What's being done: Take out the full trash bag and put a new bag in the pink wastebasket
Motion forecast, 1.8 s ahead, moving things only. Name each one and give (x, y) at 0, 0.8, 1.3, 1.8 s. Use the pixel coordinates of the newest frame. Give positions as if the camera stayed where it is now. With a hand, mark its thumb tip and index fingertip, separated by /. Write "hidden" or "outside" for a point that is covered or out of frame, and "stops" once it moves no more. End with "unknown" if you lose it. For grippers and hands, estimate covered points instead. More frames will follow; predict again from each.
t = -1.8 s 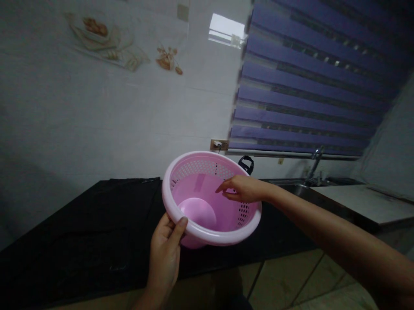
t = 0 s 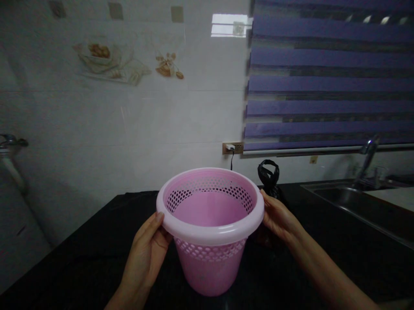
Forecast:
left hand: (165, 210)/(168, 203) (164, 209)/(167, 204) (145, 219)/(143, 219) (95, 237)/(94, 241)

